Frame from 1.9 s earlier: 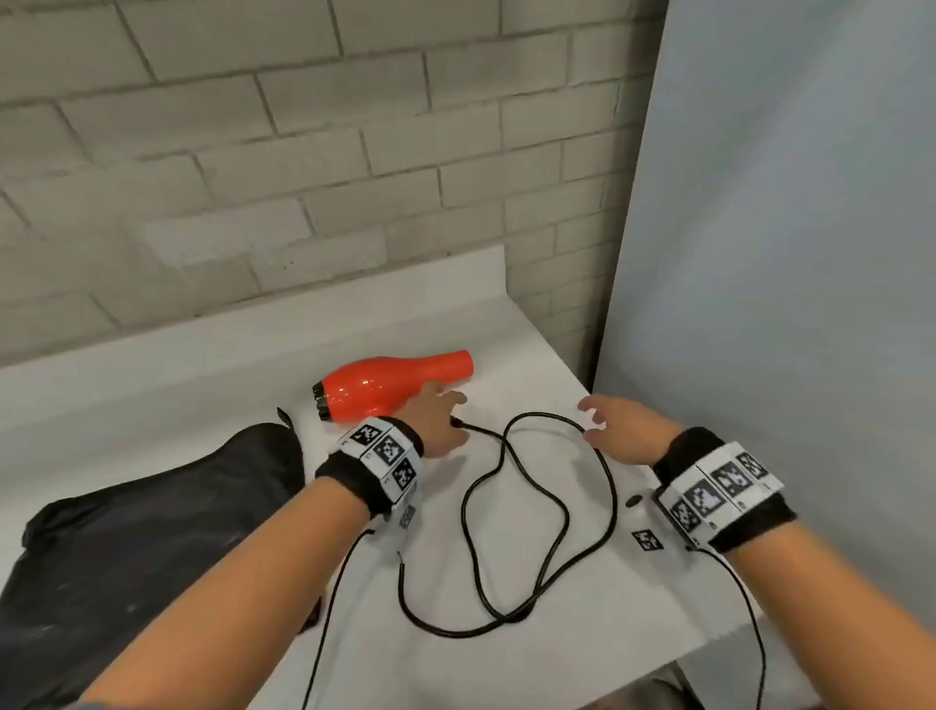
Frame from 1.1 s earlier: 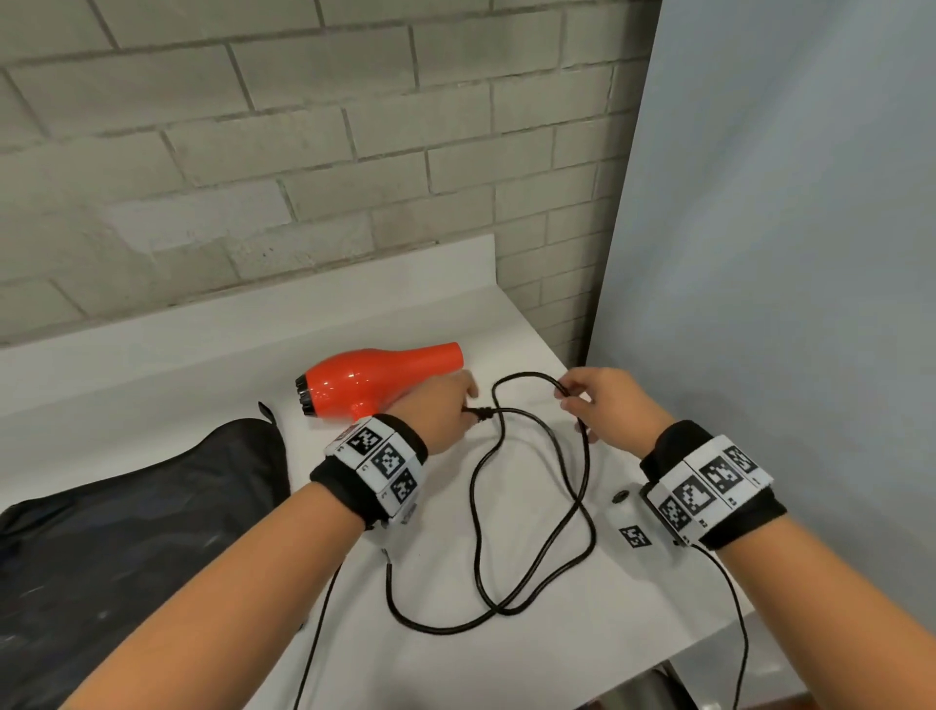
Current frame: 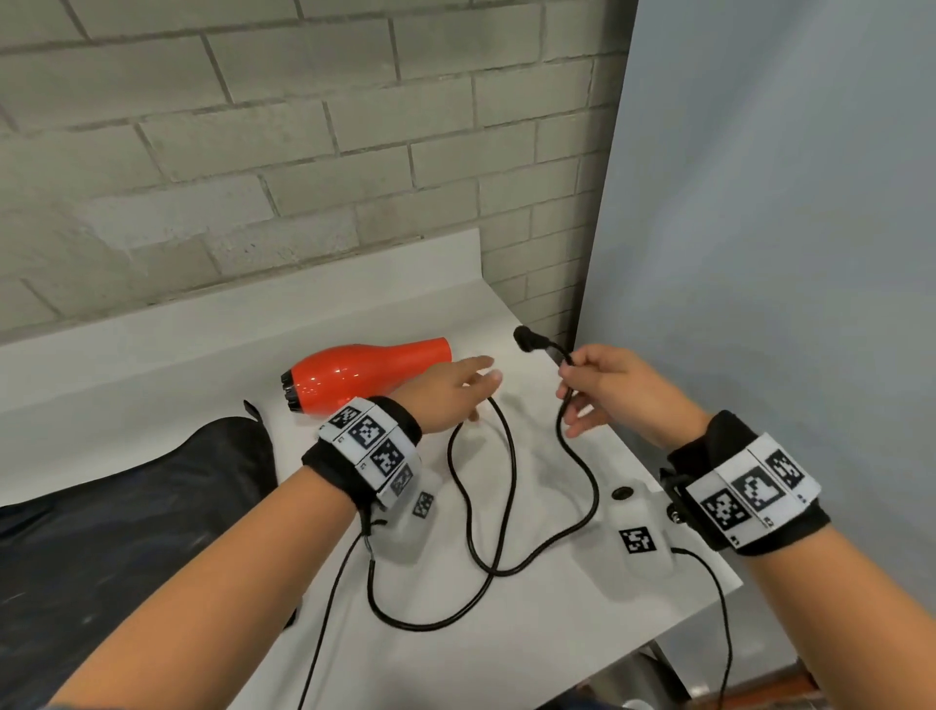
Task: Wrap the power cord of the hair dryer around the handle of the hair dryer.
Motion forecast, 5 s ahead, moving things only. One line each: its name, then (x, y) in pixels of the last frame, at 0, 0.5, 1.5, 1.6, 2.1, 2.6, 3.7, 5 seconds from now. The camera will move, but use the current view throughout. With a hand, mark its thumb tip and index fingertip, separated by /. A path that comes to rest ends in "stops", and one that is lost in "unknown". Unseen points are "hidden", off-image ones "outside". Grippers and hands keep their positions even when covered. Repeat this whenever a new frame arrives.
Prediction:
red hair dryer: (351, 373) (351, 373) (351, 373) (351, 373) (351, 373) (340, 383) (297, 467) (299, 468)
black power cord with plug: (507, 490) (474, 468) (513, 503) (514, 507) (478, 516) (450, 472) (335, 475) (246, 289)
left hand: (500, 372)/(491, 357) (425, 336)/(433, 349) (477, 492)/(486, 487) (476, 510)/(481, 507) (434, 479)/(430, 461) (382, 466)/(373, 407) (329, 400)/(337, 342) (295, 239)/(322, 292)
right hand: (557, 369)/(564, 381) (490, 368)/(477, 368) (568, 450)/(577, 419) (569, 461)/(574, 438) (531, 475)/(541, 447) (470, 502)/(462, 498) (321, 404)/(307, 374) (302, 230)/(304, 230)

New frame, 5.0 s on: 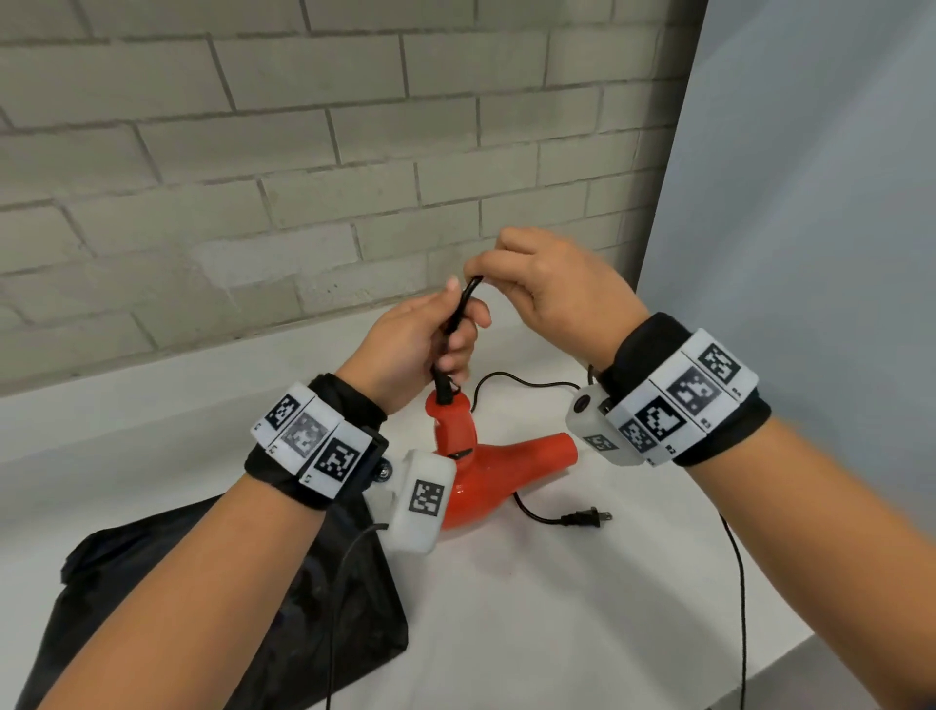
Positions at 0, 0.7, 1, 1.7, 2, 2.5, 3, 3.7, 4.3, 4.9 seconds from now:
red hair dryer: (480, 476) (474, 479) (477, 480) (490, 492) (488, 492) (480, 486) (485, 484) (484, 489) stops
black power cord with plug: (471, 315) (478, 377) (488, 353) (477, 310) (472, 316) (466, 327) (467, 329) (480, 324) (476, 342) (454, 330)
left hand: (460, 277)/(488, 322) (410, 281)/(438, 269) (410, 273)/(432, 256) (454, 254)/(508, 279) (453, 257)/(494, 300) (453, 279)/(497, 295) (441, 281)/(482, 272) (479, 278)/(517, 321) (467, 297)/(497, 336) (438, 297)/(482, 305)
right hand: (483, 269)/(465, 270) (503, 436)/(491, 404) (549, 420)/(524, 384) (485, 304)/(473, 301) (485, 259)/(474, 274) (490, 327)/(462, 289) (508, 429)/(483, 368) (489, 306)/(482, 290) (493, 300)/(495, 332) (478, 413)/(455, 370)

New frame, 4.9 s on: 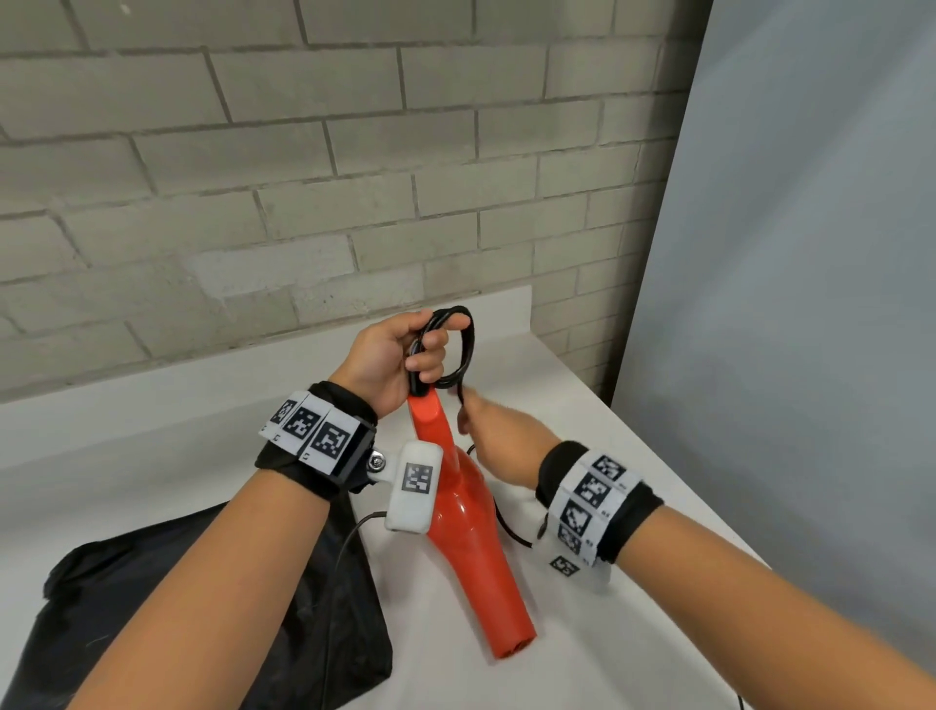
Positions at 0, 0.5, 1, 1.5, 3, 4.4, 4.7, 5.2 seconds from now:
red hair dryer: (462, 512) (466, 512) (467, 524) (468, 518) (468, 513) (490, 529) (497, 523) (513, 514)
black power cord with plug: (445, 347) (438, 348) (465, 358) (473, 359) (470, 351) (512, 355) (514, 348) (529, 347)
left hand: (428, 314)/(471, 323) (420, 309)/(447, 302) (461, 302)/(497, 349) (453, 305)/(494, 345) (449, 342)/(471, 311) (485, 336)/(507, 318) (487, 334)/(500, 332) (508, 328)/(525, 297)
right hand: (469, 431)/(446, 386) (480, 436)/(468, 427) (473, 333)/(468, 331) (495, 320)/(470, 325) (480, 314)/(473, 320) (614, 524)/(611, 516) (604, 386)/(612, 373) (527, 352)/(534, 345)

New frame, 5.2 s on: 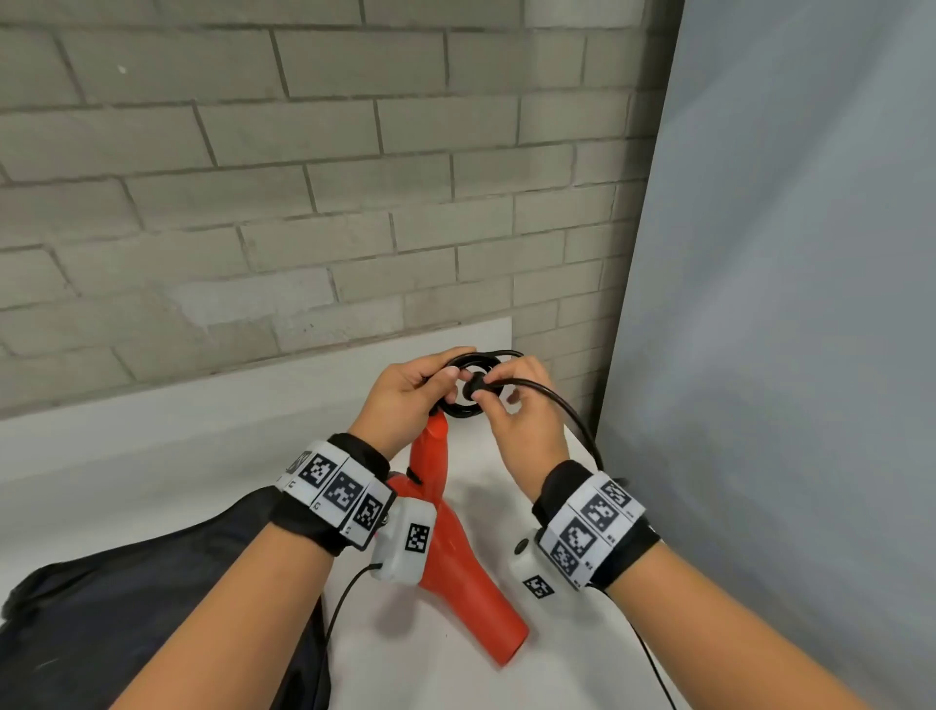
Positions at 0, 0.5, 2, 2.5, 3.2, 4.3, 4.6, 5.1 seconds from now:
red hair dryer: (448, 552) (441, 547) (429, 540) (427, 536) (424, 540) (424, 533) stops
black power cord with plug: (474, 385) (458, 382) (440, 378) (435, 374) (429, 384) (422, 391) (425, 391) (427, 397)
left hand: (454, 366)/(471, 337) (438, 364)/(454, 331) (404, 354)/(426, 351) (401, 356)/(432, 345) (404, 358)/(430, 343) (429, 371)/(425, 359) (428, 382)/(425, 358) (432, 381)/(427, 369)
right hand: (474, 389)/(478, 383) (470, 370)/(467, 355) (436, 408)/(425, 412) (426, 421)/(402, 390) (460, 374)/(435, 367) (407, 402)/(420, 391) (459, 425)/(408, 393) (433, 377)/(416, 387)

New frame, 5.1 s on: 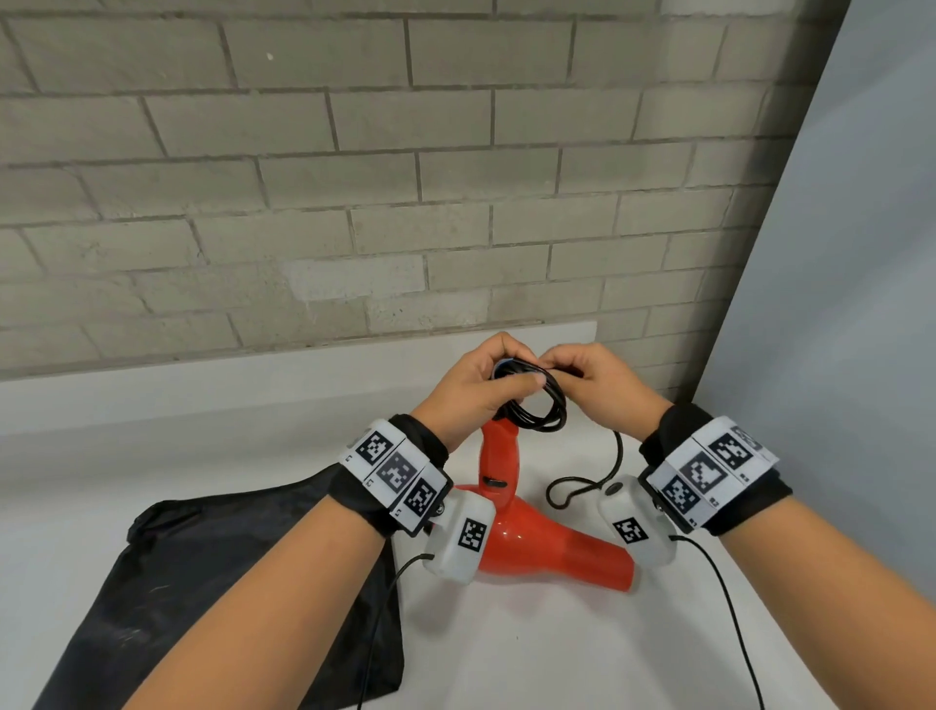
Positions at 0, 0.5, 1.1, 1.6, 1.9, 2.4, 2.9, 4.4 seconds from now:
red hair dryer: (515, 534) (515, 541) (523, 540) (523, 542) (531, 547) (531, 544) (535, 535) (531, 545)
left hand: (540, 381)/(539, 368) (543, 374)/(548, 362) (544, 361)/(557, 354) (526, 354)/(543, 339) (539, 356)/(561, 328) (530, 353)/(548, 335) (538, 349)/(551, 337) (534, 356)/(554, 332)
right hand: (535, 375)/(518, 384) (549, 328)/(546, 329) (559, 338)/(548, 341) (603, 446)/(589, 441) (629, 526)/(627, 501) (652, 405)/(638, 396) (561, 396)/(557, 383) (553, 422)/(545, 436)

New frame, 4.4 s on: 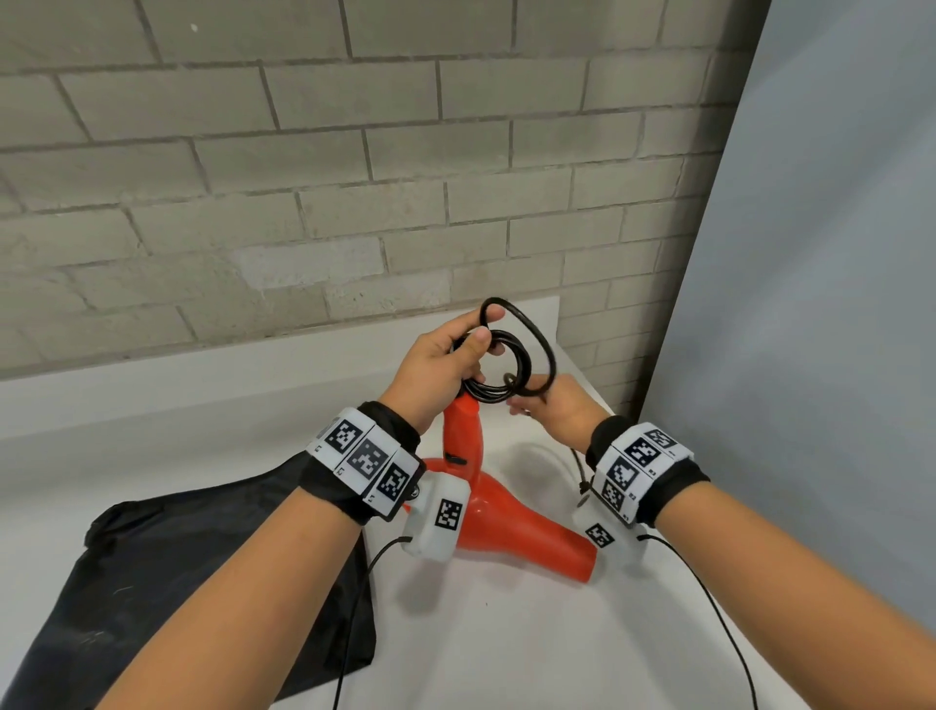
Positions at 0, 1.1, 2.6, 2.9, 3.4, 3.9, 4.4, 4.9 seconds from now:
left hand: (484, 329)/(502, 304) (493, 342)/(506, 305) (510, 338)/(519, 323) (504, 334)/(515, 321) (512, 341)/(528, 328) (503, 333)/(518, 315) (503, 332)/(520, 305) (492, 337)/(510, 333)
right hand: (512, 395)/(505, 409) (523, 287)/(511, 303) (609, 446)/(610, 443) (578, 344)/(594, 338) (518, 364)/(528, 346) (589, 463)/(587, 483) (494, 401)/(483, 399) (518, 419)/(498, 390)

